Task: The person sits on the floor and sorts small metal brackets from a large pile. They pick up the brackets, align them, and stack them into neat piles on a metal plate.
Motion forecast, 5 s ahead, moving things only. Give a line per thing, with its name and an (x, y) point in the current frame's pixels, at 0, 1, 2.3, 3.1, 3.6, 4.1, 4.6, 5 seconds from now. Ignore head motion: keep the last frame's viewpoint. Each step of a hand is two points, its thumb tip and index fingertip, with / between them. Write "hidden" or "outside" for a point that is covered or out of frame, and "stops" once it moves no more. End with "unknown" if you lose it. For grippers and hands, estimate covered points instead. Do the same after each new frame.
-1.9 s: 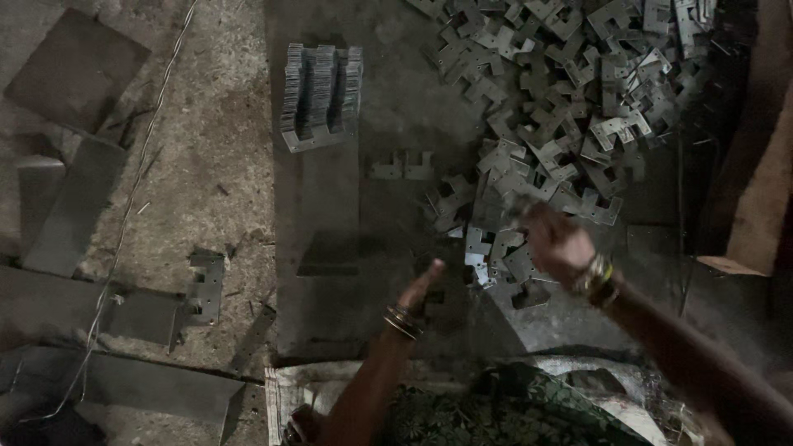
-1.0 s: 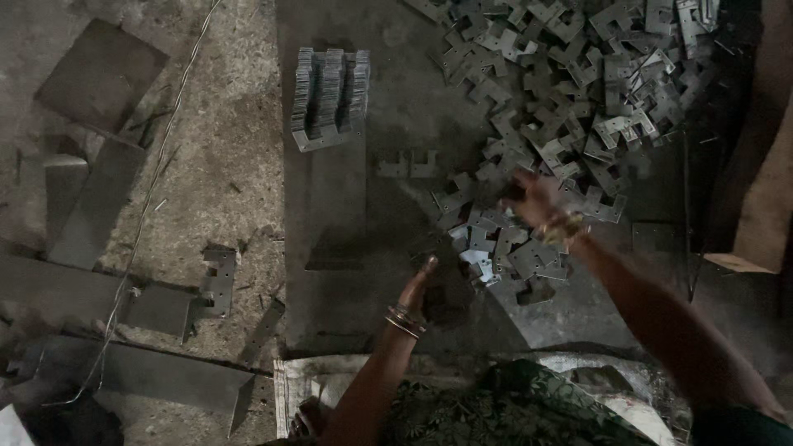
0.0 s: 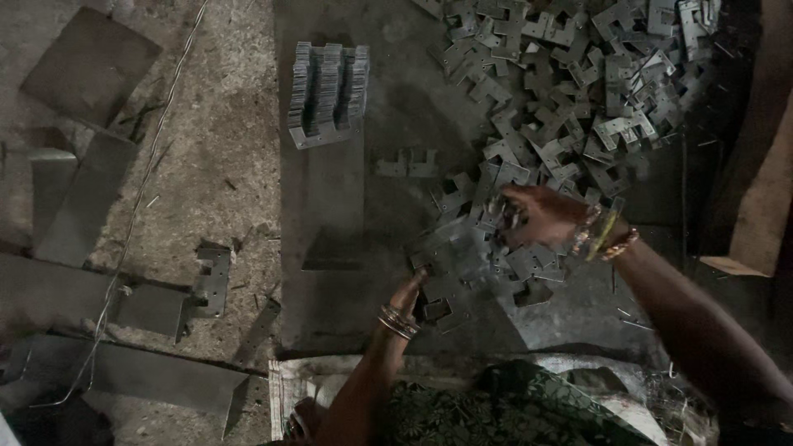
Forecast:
first bunch of metal brackets: (444, 287) (429, 298) (423, 283) (408, 288) (368, 266) (350, 236) (364, 212) (330, 223)
dark E-shaped metal bracket: (406, 165) (406, 165) (406, 165) (406, 165) (406, 157) (365, 206) hidden hidden
grey notched metal bracket: (454, 195) (454, 195) (442, 256) hidden hidden hidden hidden hidden
left hand: (428, 267)/(430, 271) (423, 267)/(439, 265) (407, 253)/(424, 255) (385, 262)/(408, 255) (355, 263)/(374, 250) (351, 229)/(352, 214) (360, 239)/(356, 212) (270, 194)/(287, 175)
right hand: (504, 237)/(492, 202) (498, 198)/(457, 196) (468, 235)/(451, 224) (440, 188)/(406, 154) (403, 178)/(399, 153) (378, 220)/(373, 177) (352, 234)/(339, 185) (339, 244)/(336, 180)

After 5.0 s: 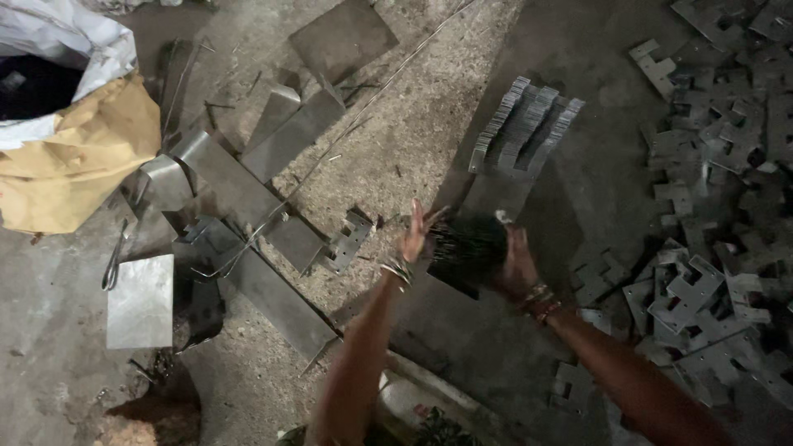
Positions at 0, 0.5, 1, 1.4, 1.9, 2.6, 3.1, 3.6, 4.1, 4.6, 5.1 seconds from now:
first bunch of metal brackets: (468, 245) (464, 244) (511, 178) (500, 178) stops
second bunch of metal brackets: hidden hidden hidden hidden (538, 228) (488, 301) (511, 345) (528, 344) (544, 370) (545, 362) (556, 363)
left hand: (430, 196)/(445, 184) (432, 208)/(429, 195) (467, 231)/(439, 203) (532, 272)/(517, 251) (555, 245)/(510, 219) (507, 314)/(500, 310) (515, 325)/(513, 321) (545, 364)/(522, 324) (557, 357)/(568, 337) (550, 357)/(578, 347) (560, 360)/(575, 346)
right hand: (463, 267)/(490, 209) (476, 252)/(474, 216) (487, 192)/(503, 138) (659, 287)/(674, 257) (555, 353)/(598, 319) (539, 358)/(592, 311) (580, 362)/(599, 334) (710, 354)/(734, 356) (677, 382)/(659, 339) (674, 402)/(668, 381) (635, 365)/(675, 344)

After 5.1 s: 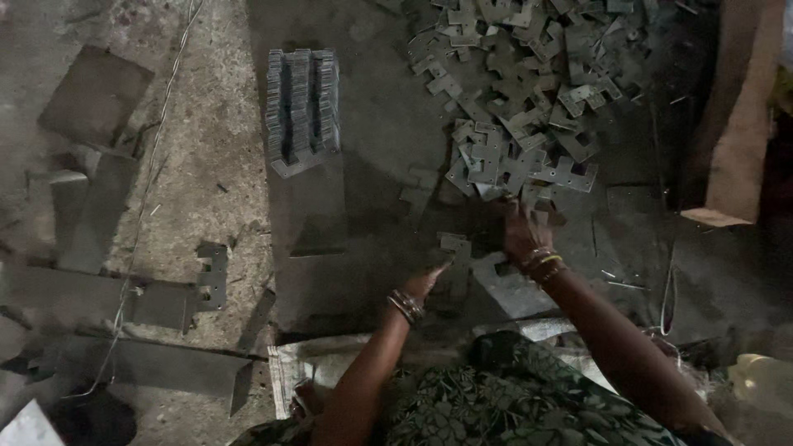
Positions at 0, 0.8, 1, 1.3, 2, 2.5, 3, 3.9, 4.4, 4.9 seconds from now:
second bunch of metal brackets: (452, 265) (435, 269) (443, 267) (436, 271) (432, 278) (418, 263) (430, 262) (434, 278) stops
pale notched metal bracket: hidden (469, 204) (469, 204) (469, 204) (484, 196) hidden hidden hidden hidden hidden
left hand: (453, 261)/(458, 244) (431, 272)/(431, 240) (431, 260)/(432, 244) (414, 245)/(432, 247) (409, 247)/(428, 251) (381, 275)/(401, 248) (421, 234)/(432, 242) (414, 249)/(438, 250) (419, 243)/(445, 251) (431, 253)/(437, 250)
right hand: (490, 229)/(505, 196) (498, 246)/(512, 223) (492, 267)/(494, 236) (506, 265)/(494, 231) (463, 213)/(466, 184) (489, 247)/(496, 204) (532, 221)/(534, 203) (496, 259)/(515, 240) (507, 274)/(483, 251) (523, 243)/(497, 229)

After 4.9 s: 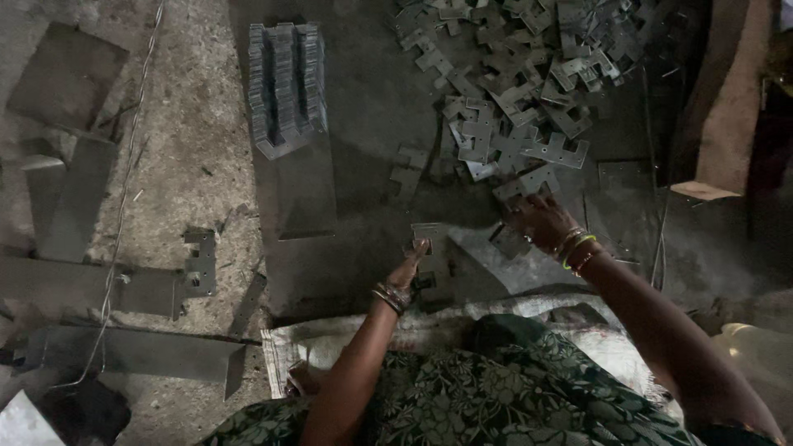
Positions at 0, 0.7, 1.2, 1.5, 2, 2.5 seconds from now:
perforated grey metal bracket: (525, 187) (525, 187) (525, 187) (525, 187) (525, 187) (522, 208)
left hand: (423, 233)/(429, 231) (433, 234)/(448, 239) (433, 248)/(449, 244) (434, 244)/(446, 247) (429, 241)/(436, 246) (426, 245)/(427, 244)
right hand: (515, 221)/(489, 207) (542, 224)/(511, 210) (534, 229)/(516, 217) (534, 234)/(513, 207) (515, 233)/(497, 228) (531, 207)/(518, 180)

